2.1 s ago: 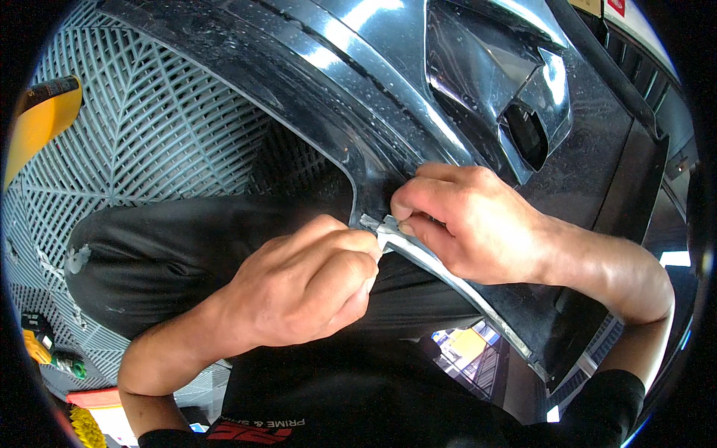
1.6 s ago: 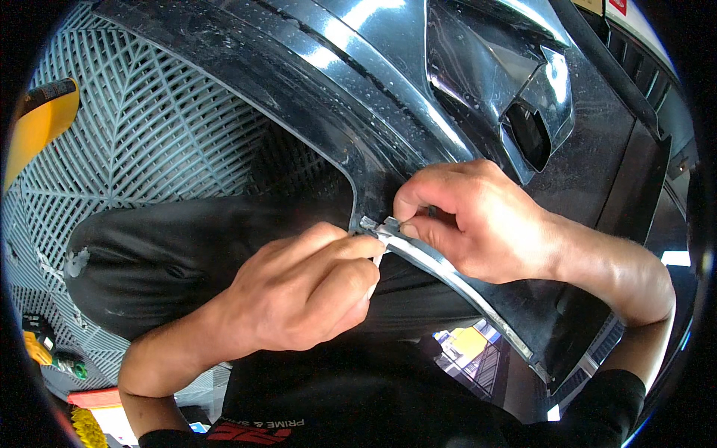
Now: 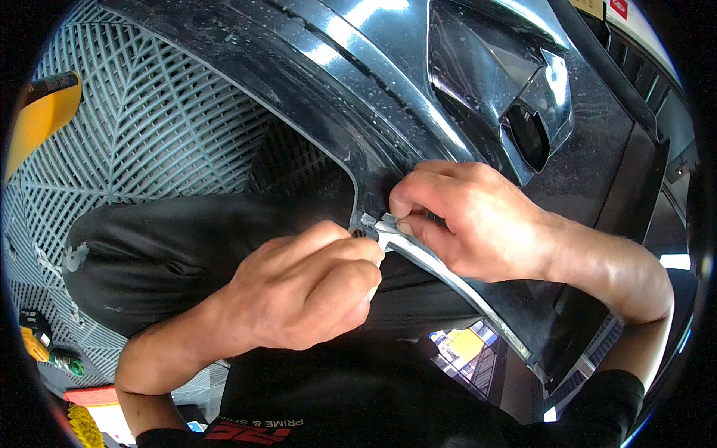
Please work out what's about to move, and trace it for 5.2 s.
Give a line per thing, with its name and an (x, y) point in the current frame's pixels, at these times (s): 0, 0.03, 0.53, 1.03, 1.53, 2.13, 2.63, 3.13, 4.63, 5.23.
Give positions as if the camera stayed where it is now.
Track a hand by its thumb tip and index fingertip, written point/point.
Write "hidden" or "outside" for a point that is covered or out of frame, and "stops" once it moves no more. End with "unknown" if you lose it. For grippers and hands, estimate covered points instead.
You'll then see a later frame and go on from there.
small metal razor blade: (389, 221) (389, 221) (403, 214) (389, 217) (404, 223) (395, 219) (389, 219) (398, 224) (397, 222) (410, 223)
left hand: (360, 281)/(361, 277) (360, 281)/(361, 277) (362, 279)/(365, 268) (358, 281)/(361, 271) (360, 279)/(360, 273) (360, 276)/(362, 270) (361, 273)/(362, 267) (362, 277)/(362, 267) (366, 294)/(370, 286) (363, 299)/(368, 288)
right hand: (413, 223)/(409, 211) (413, 223)/(409, 211) (426, 219)/(420, 205) (412, 221)/(407, 207) (426, 221)/(426, 210) (415, 223)/(413, 208) (410, 222)/(408, 209) (425, 226)/(413, 219) (417, 224)/(410, 213) (432, 225)/(421, 214)

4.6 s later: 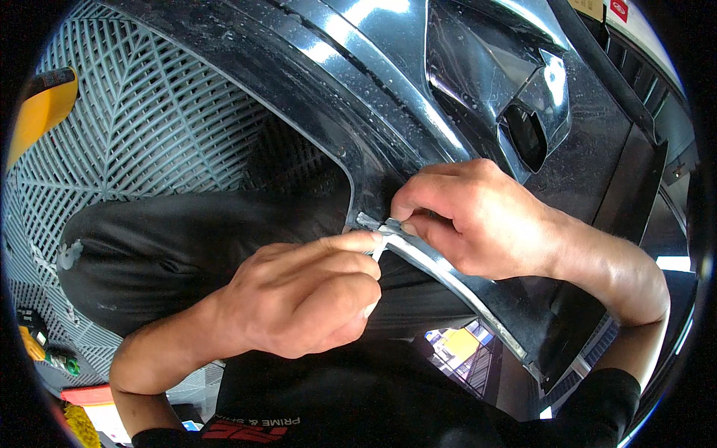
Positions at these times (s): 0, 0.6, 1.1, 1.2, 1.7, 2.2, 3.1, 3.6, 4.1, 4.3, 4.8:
small metal razor blade: (393, 224) (407, 225) (392, 223) (393, 223) (419, 232) (393, 228) (409, 234) (395, 228) (401, 232) (410, 234) (393, 229)
right hand: (414, 226)/(406, 215) (428, 227)/(417, 216) (416, 226)/(409, 213) (418, 225)/(409, 211) (440, 232)/(429, 220) (414, 229)/(405, 215) (436, 230)/(423, 219) (422, 231)/(413, 219) (429, 231)/(414, 217) (438, 232)/(425, 221) (423, 230)/(418, 219)

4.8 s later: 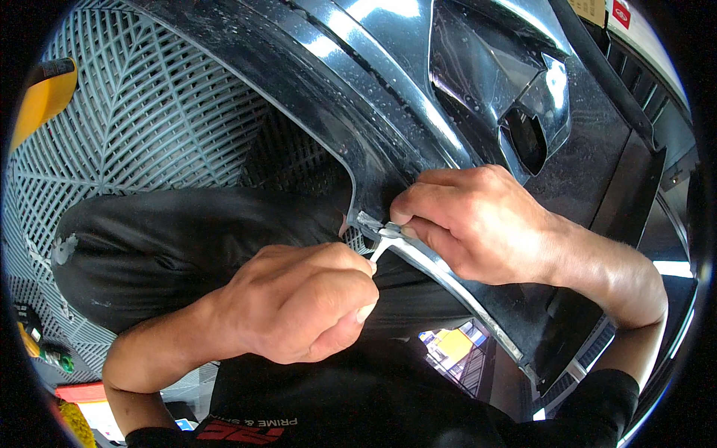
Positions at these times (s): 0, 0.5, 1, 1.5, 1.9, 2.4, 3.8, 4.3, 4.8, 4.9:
small metal razor blade: (393, 228) (400, 231) (424, 223) (604, 176) (600, 152) (618, 272) (461, 278) (373, 206) (374, 211) (373, 212)
short white adhesive tape strip: (378, 253) (375, 253) (383, 250) hidden hidden hidden (353, 223) (356, 231) stops
left hand: (363, 306)/(369, 289) (364, 306)/(371, 287) (383, 292)/(394, 273) (361, 246)/(377, 219) (368, 236)/(369, 229) (354, 230)/(355, 220) (344, 234)/(340, 237) (349, 243)/(349, 240) stops
right hand: (423, 230)/(418, 219) (430, 230)/(413, 217) (457, 218)/(452, 207) (618, 192)/(621, 172) (621, 158)/(617, 138) (633, 268)/(643, 267) (492, 266)/(478, 265) (390, 212)/(384, 197) stops

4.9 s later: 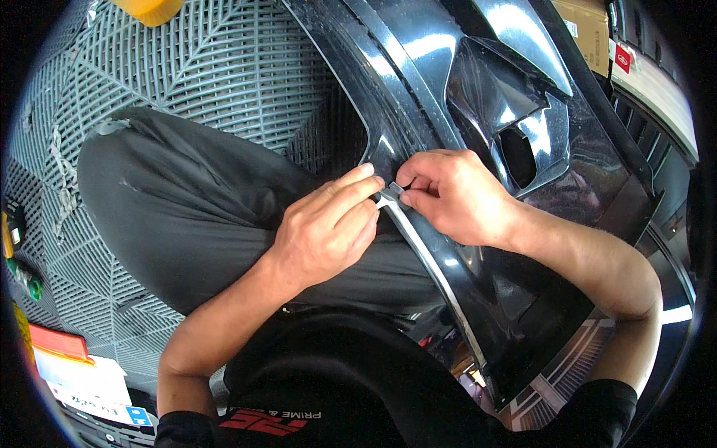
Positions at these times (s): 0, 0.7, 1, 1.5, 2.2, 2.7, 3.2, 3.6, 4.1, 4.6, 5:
left hand: (371, 211)/(371, 206) (368, 212)/(368, 209) (367, 212)/(367, 210) (365, 212)/(367, 213) stops
right hand: (411, 195)/(405, 182) (414, 194)/(412, 186) (419, 194)/(413, 192) (414, 195)/(411, 186) (417, 196)/(411, 187) (417, 192)/(411, 186) (420, 197)/(414, 189) (413, 193)/(408, 184) (422, 198)/(416, 193) (414, 194)/(411, 186) (419, 199)/(415, 192)

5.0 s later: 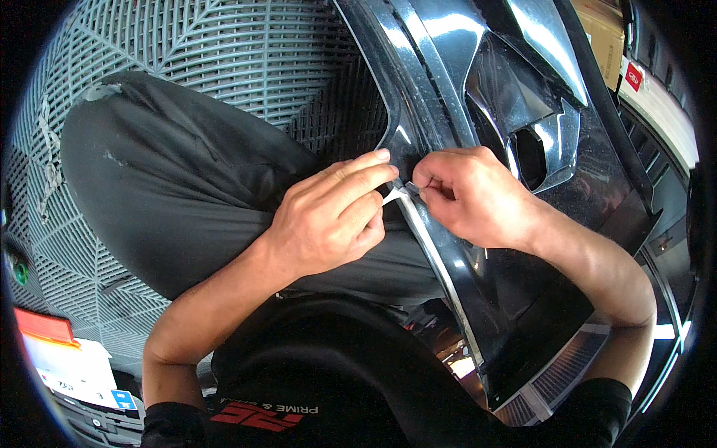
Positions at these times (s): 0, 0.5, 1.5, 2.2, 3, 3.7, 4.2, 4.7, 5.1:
small metal razor blade: (411, 188) (504, 134) (594, 196) (603, 207) (627, 219) hidden hidden hidden hidden
short white adhesive tape strip: (389, 198) (405, 190) (387, 160) hidden hidden hidden hidden hidden hidden
left hand: (372, 203)/(369, 202) (402, 205)/(404, 201) (403, 188)/(402, 177) unknown
right hand: (429, 190)/(425, 182) (558, 169)/(543, 145) (616, 265)/(622, 239) (616, 247)/(620, 230) (633, 234)/(634, 223) unknown

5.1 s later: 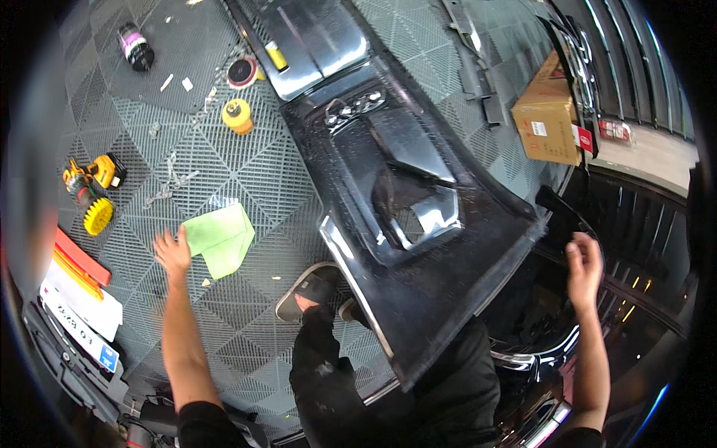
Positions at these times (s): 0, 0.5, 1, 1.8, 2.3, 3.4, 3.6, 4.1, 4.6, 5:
slim silver utility knife: hidden hidden outside outside outside outside outside outside (484, 41) (438, 189)
left hand: (185, 233)/(168, 230) (284, 389)/(273, 389) (431, 360)/(414, 372) (519, 125)/(515, 140) (462, 23)/(463, 37) (590, 72)/(597, 66) (596, 104)/(600, 101) (585, 249)/(578, 245) (564, 329)/(553, 331) (449, 428)/(451, 424)
right hand: (571, 246)/(574, 237) (514, 363)/(524, 339) (576, 298)/(574, 296) (584, 78)/(581, 79) outside outside outside outside (497, 48)/(496, 58) (449, 185)/(441, 190)

